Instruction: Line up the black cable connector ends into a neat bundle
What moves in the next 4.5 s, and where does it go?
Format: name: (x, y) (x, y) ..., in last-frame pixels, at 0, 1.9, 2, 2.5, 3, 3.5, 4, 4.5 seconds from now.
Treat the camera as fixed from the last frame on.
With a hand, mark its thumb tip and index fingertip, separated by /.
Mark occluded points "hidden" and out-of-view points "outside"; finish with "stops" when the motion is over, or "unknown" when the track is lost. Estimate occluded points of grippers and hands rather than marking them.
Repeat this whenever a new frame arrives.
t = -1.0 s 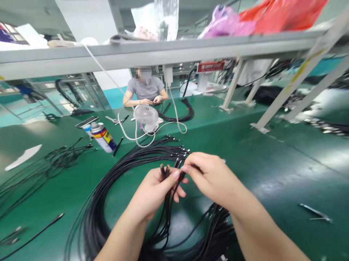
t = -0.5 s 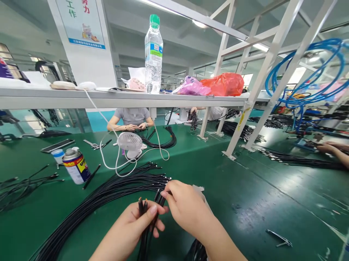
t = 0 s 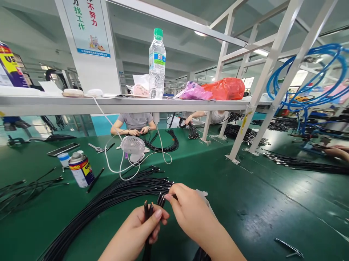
bunch of black cables with connector ends: (149, 231) (150, 225) (149, 232) (147, 238) (149, 238) stops
thin black hand tool: hidden hidden hidden hidden (187, 207) (188, 207) (191, 208) (195, 208)
left hand: (164, 208)/(166, 220) (159, 205)/(163, 216) (156, 210)/(162, 219) (159, 208)/(164, 213) (160, 206)/(162, 212) (161, 206)/(161, 213) (163, 207)/(163, 213) (163, 207)/(164, 212)
right hand: (170, 195)/(170, 202) (159, 206)/(156, 200) (169, 197)/(165, 210) (171, 207)/(160, 204) (171, 203)/(162, 205) (168, 202)/(164, 205) (173, 204)/(164, 203) (176, 205)/(164, 200)

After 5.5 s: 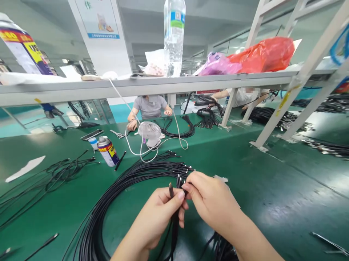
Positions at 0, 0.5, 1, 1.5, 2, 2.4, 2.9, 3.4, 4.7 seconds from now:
bunch of black cables with connector ends: (176, 215) (171, 211) (169, 210) (170, 212) stops
thin black hand tool: hidden hidden (209, 193) (211, 192) (212, 192) (214, 191) (216, 189) (215, 191) (217, 192)
left hand: (188, 188)/(188, 204) (188, 190)/(183, 192) (187, 189)/(179, 188) stops
right hand: (188, 181)/(189, 191) (196, 176)/(192, 182) (193, 187)/(181, 186) (191, 186)/(181, 186) (192, 187)/(182, 184) (194, 187)/(182, 182) (194, 186)/(181, 180) (194, 186)/(183, 181) (195, 186)/(184, 181)

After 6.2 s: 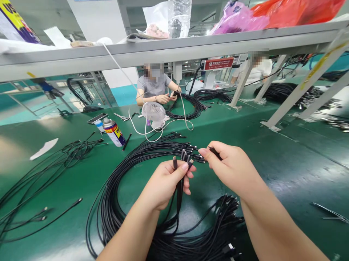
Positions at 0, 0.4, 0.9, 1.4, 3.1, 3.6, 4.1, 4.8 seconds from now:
bunch of black cables with connector ends: (180, 187) (180, 187) (179, 188) (179, 189) hidden hidden (188, 189) (185, 184)
thin black hand tool: (216, 154) (216, 162) (215, 162) (211, 163) (250, 150) (263, 150) outside (206, 164)
right hand: (200, 150)/(210, 163) (201, 156)/(193, 157) (196, 160)/(192, 164) (200, 160)/(192, 163) (228, 147)/(225, 152) (239, 143)/(240, 151) (320, 228)/(310, 233) (194, 162)/(194, 167)

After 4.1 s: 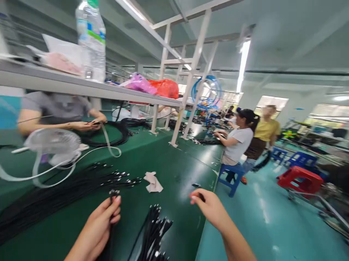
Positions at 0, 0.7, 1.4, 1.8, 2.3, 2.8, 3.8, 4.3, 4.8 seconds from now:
thin black hand tool: (201, 197) (132, 188) (140, 184) (140, 189) (142, 185) (144, 182) (138, 194) (136, 193) (134, 192)
left hand: (122, 198)/(116, 203) (122, 197)/(117, 205) (125, 198)/(122, 201) (125, 200)/(123, 202) (127, 202)/(124, 207) (128, 198)/(124, 203) (127, 203)/(124, 205) (128, 201)/(124, 205) (127, 198)/(128, 197)
right hand: (188, 195)/(188, 202) (120, 191)/(119, 198) (131, 184)/(130, 189) (128, 190)/(128, 195) (127, 195)/(128, 200) (137, 181)/(135, 186) (129, 196)/(127, 202) (127, 195)/(128, 201) (130, 190)/(132, 198)

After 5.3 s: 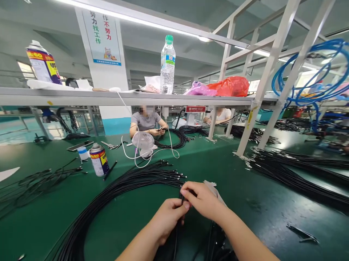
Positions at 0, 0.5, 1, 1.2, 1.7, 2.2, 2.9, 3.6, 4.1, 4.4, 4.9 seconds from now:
bunch of black cables with connector ends: (179, 220) (179, 212) (178, 213) (177, 213) (177, 214) (177, 215) (177, 216) stops
thin black hand tool: (193, 193) (195, 195) (203, 196) (206, 197) (207, 196) (208, 196) (211, 197) (212, 197) (211, 199) (197, 195) (196, 195)
left hand: (193, 203)/(190, 214) (189, 196)/(191, 206) (186, 193)/(189, 199) (186, 193)/(189, 198) (188, 193)/(190, 200) (188, 195)/(190, 202) (190, 196)/(190, 204) (189, 196)/(191, 204) (188, 195)/(190, 201) (189, 196)/(191, 202) (190, 197)/(191, 205)
right hand: (184, 189)/(184, 194) (185, 191)/(187, 201) (194, 188)/(190, 190) (191, 192)/(186, 195) (193, 193)/(186, 195) (193, 194)/(187, 196) (195, 196)/(186, 194) (195, 198)/(187, 197) (195, 195)/(187, 194) (191, 193)/(185, 195) (189, 193)/(187, 199)

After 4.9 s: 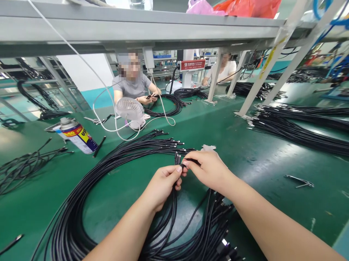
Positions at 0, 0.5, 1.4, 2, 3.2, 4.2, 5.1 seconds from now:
thin black hand tool: (194, 162) (195, 159) (196, 156) (197, 155) (203, 163) (205, 164) (206, 162)
left hand: (187, 166)/(189, 173) (188, 167)/(189, 174) (189, 168)/(190, 174) (188, 168)/(190, 173) (186, 169)/(177, 170) stops
right hand: (186, 161)/(184, 167) (189, 158)/(182, 158) (190, 156)/(183, 152) (191, 155)/(189, 158) (188, 163)/(182, 164) (188, 164)/(181, 164) (189, 165)/(178, 162)

